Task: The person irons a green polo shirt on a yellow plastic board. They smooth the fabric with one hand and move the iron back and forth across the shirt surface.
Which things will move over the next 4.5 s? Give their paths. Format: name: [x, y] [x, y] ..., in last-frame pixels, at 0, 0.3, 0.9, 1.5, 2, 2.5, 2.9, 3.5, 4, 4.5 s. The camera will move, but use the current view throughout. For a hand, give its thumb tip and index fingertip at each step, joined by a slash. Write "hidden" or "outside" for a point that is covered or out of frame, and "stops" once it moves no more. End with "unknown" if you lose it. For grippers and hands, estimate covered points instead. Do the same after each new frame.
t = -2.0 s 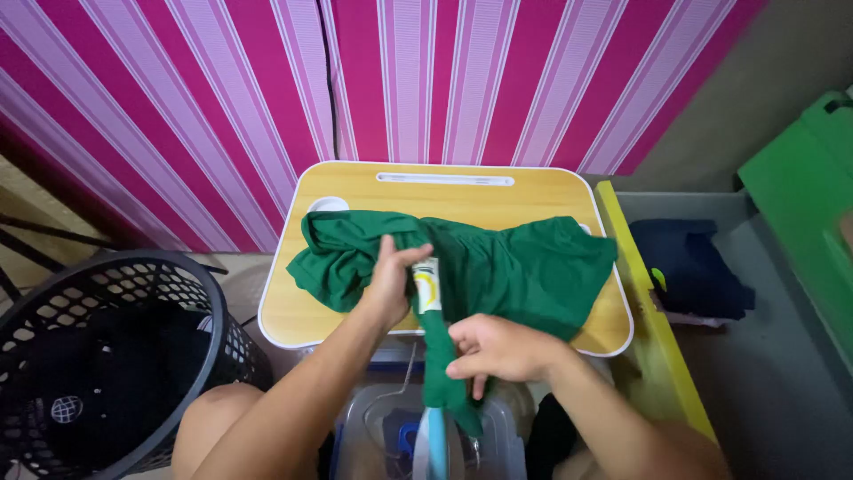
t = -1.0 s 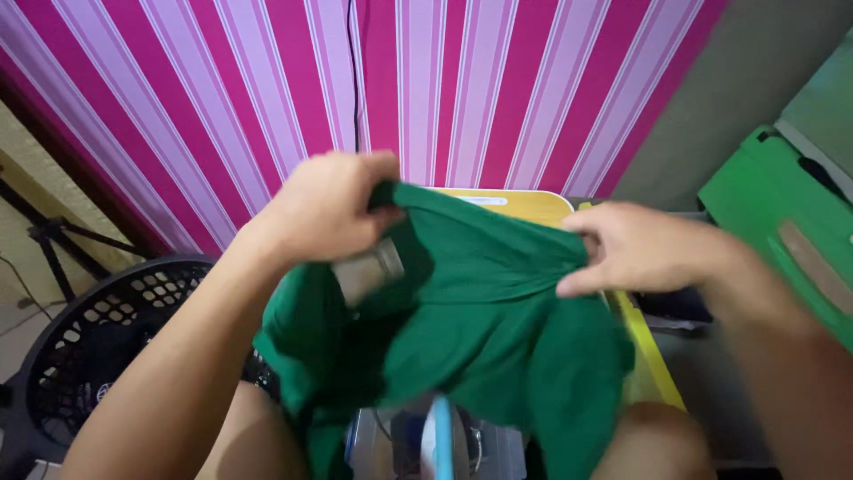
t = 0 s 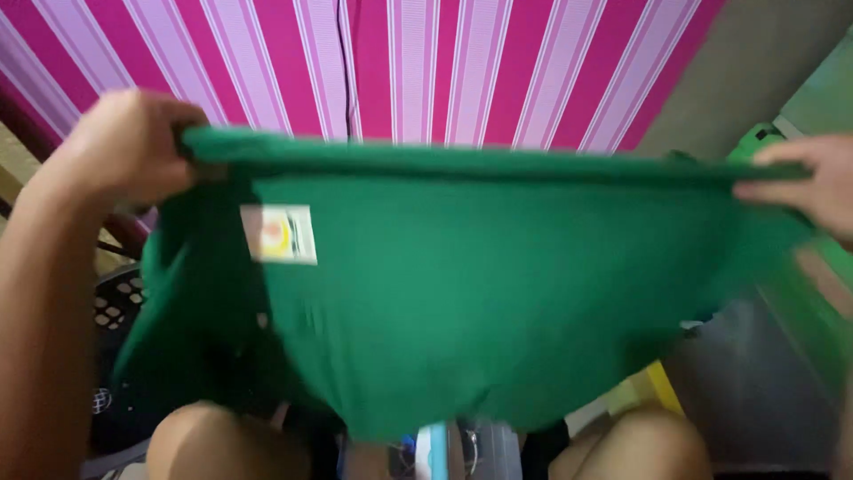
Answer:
white and blue iron: [433, 456] [433, 456] [433, 456] [433, 456] [433, 456] [433, 456] [433, 456] [443, 465] [430, 457] [403, 313]
left hand: [216, 173]/[205, 161] [258, 172]/[253, 165] [316, 191]/[270, 151] [390, 294]/[373, 253] [359, 219]/[345, 191] [367, 242]/[361, 197] [325, 342]/[323, 288] [289, 327]/[281, 307] [293, 321]/[291, 298] [325, 267]/[323, 243]
right hand: [737, 193]/[734, 188] [628, 188]/[633, 178] [574, 206]/[590, 183] [544, 290]/[563, 255] [535, 214]/[552, 188] [540, 242]/[557, 209] [569, 315]/[582, 270] [446, 433]/[460, 434] [435, 447]/[432, 420] [404, 306]/[399, 287]

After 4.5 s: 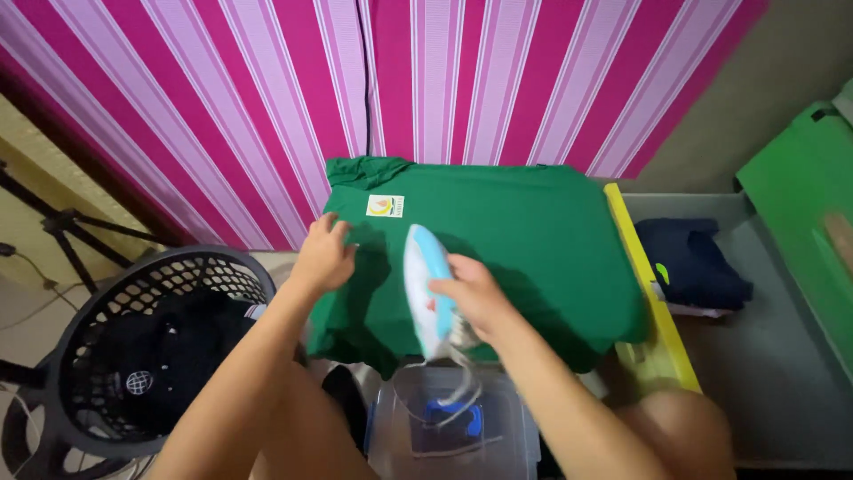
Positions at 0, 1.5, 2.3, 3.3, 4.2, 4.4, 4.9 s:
white and blue iron: [431, 291] [639, 289] [375, 227] [507, 232] [580, 273] [630, 278] [431, 277]
left hand: [353, 247]/[350, 224] [372, 262]/[354, 233] [367, 240]/[352, 221] [388, 259]/[377, 228] [379, 261]/[365, 232] [375, 260]/[360, 232] [342, 249]/[324, 227]
right hand: [431, 285]/[425, 267] [650, 282]/[647, 273] [371, 215]/[366, 193] [512, 222]/[526, 192] [588, 263]/[600, 237] [643, 268]/[661, 246] [437, 266]/[444, 236]

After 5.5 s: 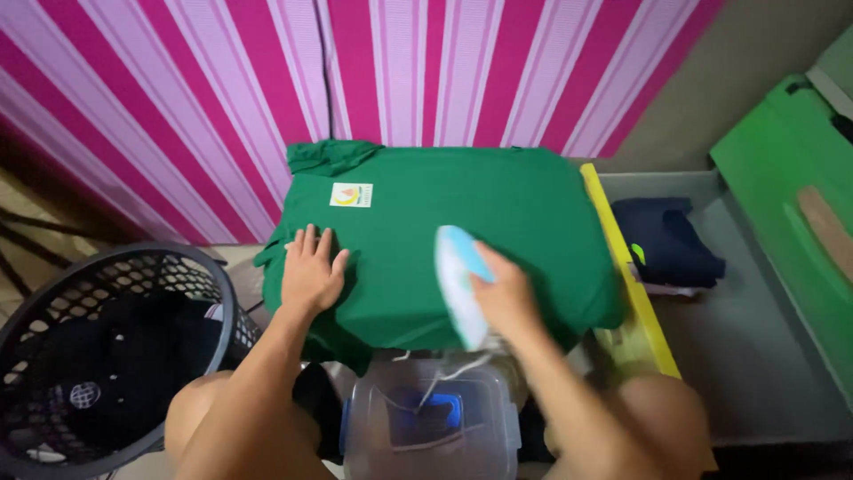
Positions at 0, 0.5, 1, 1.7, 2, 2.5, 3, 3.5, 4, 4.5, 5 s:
white and blue iron: [464, 285] [616, 289] [566, 239] [493, 224] [596, 224] [442, 218] [396, 203] [593, 199] [439, 221] [475, 248] [620, 250]
left hand: [345, 252]/[326, 227] [346, 260]/[331, 229] [356, 246]/[339, 216] [356, 228]/[335, 204] [350, 230]/[329, 205] [325, 231]/[312, 209] [343, 233]/[317, 208] [343, 235]/[317, 208] [368, 237]/[357, 214] [383, 249]/[366, 218] [374, 250]/[355, 218]
right hand: [471, 275]/[478, 244] [631, 283]/[637, 253] [567, 228]/[584, 199] [500, 213]/[506, 186] [606, 213]/[614, 191] [452, 209]/[451, 179] [400, 189]/[400, 163] [603, 184]/[607, 165] [448, 211]/[456, 181] [482, 237]/[491, 212] [633, 237]/[644, 216]

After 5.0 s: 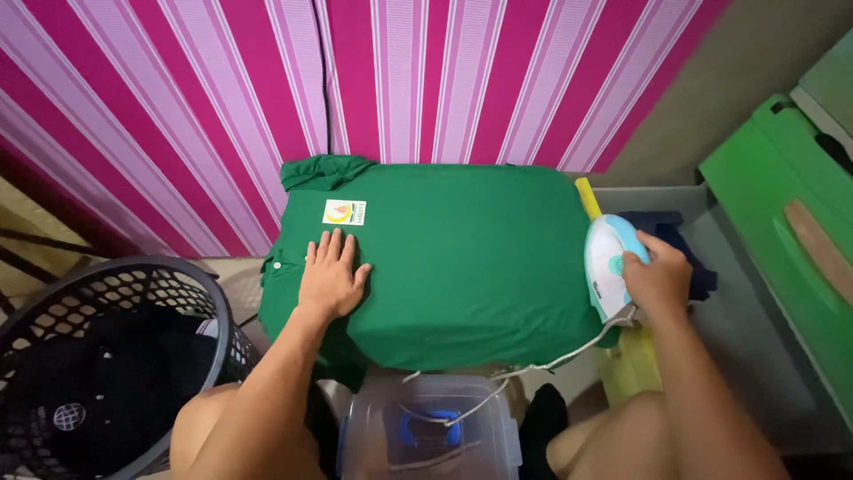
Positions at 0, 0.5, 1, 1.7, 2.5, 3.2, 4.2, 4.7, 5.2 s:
white and blue iron: [614, 268] [420, 267] [416, 318] [619, 284] [415, 247] [603, 255] [457, 205] [601, 220] [385, 258]
left hand: [367, 266]/[348, 233] [309, 240]/[301, 225] [334, 274]/[324, 242] [339, 268]/[330, 240] [332, 251]/[319, 229] [319, 250]/[310, 225] [327, 256]/[306, 228] [332, 257]/[317, 228] [331, 234]/[320, 216]
right hand: [627, 255]/[638, 234] [427, 256]/[428, 226] [425, 309]/[425, 278] [622, 271]/[633, 247] [419, 231]/[424, 208] [607, 236]/[618, 215] [463, 187]/[467, 166] [606, 200]/[615, 183] [386, 246]/[393, 218]

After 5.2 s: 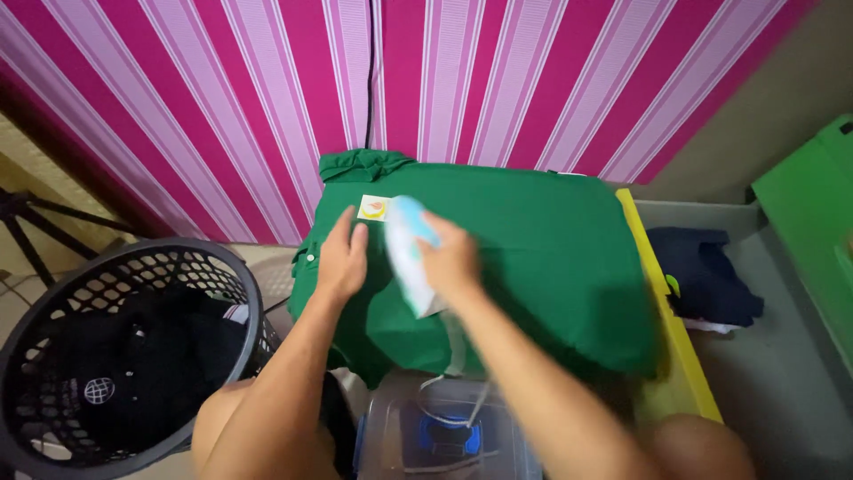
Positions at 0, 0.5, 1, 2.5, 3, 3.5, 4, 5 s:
white and blue iron: [414, 255] [481, 255] [650, 283] [648, 313] [539, 284] [347, 237] [529, 231] [431, 275]
left hand: [362, 227]/[351, 208] [375, 248]/[360, 225] [375, 253]/[360, 227] [412, 275]/[394, 238] [387, 243]/[374, 220] [317, 210]/[308, 204] [346, 244]/[326, 216] [419, 271]/[401, 231]
right hand: [417, 243]/[425, 214] [487, 240]/[499, 217] [664, 266]/[680, 245] [661, 293]/[669, 267] [545, 263]/[559, 229] [337, 216]/[343, 190] [540, 212]/[546, 188] [432, 256]/[440, 226]

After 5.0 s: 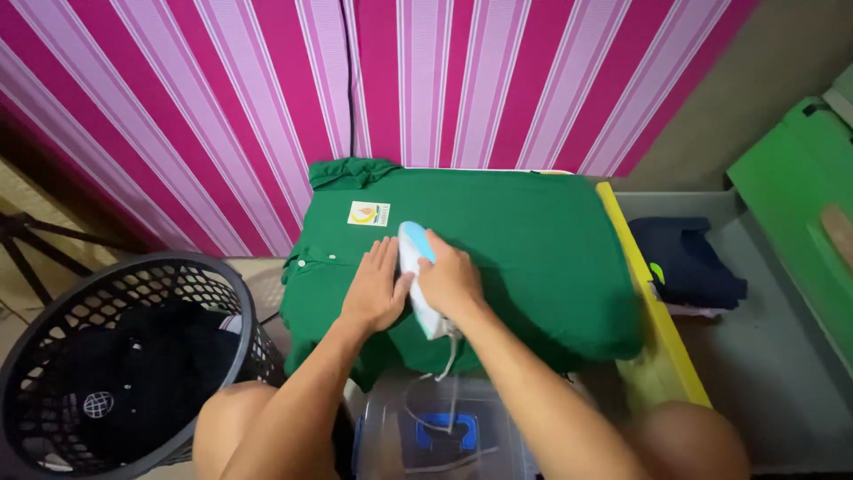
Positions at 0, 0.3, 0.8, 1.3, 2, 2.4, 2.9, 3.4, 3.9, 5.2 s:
white and blue iron: [422, 279] [542, 294] [650, 294] [425, 247] [637, 241] [466, 270] [485, 279] [636, 286] [408, 263] [481, 238]
left hand: [411, 276]/[392, 238] [420, 296]/[407, 253] [425, 295]/[410, 251] [397, 243]/[386, 218] [407, 253]/[394, 223] [432, 265]/[420, 230] [433, 282]/[417, 248] [415, 275]/[402, 241] [361, 214]/[351, 200] [403, 233]/[390, 207]
right hand: [422, 260]/[429, 231] [550, 278]/[560, 248] [655, 275]/[675, 250] [427, 230]/[433, 207] [645, 222]/[662, 204] [470, 251]/[479, 225] [488, 262]/[497, 238] [643, 270]/[659, 246] [416, 248]/[402, 225] [489, 225]/[495, 194]

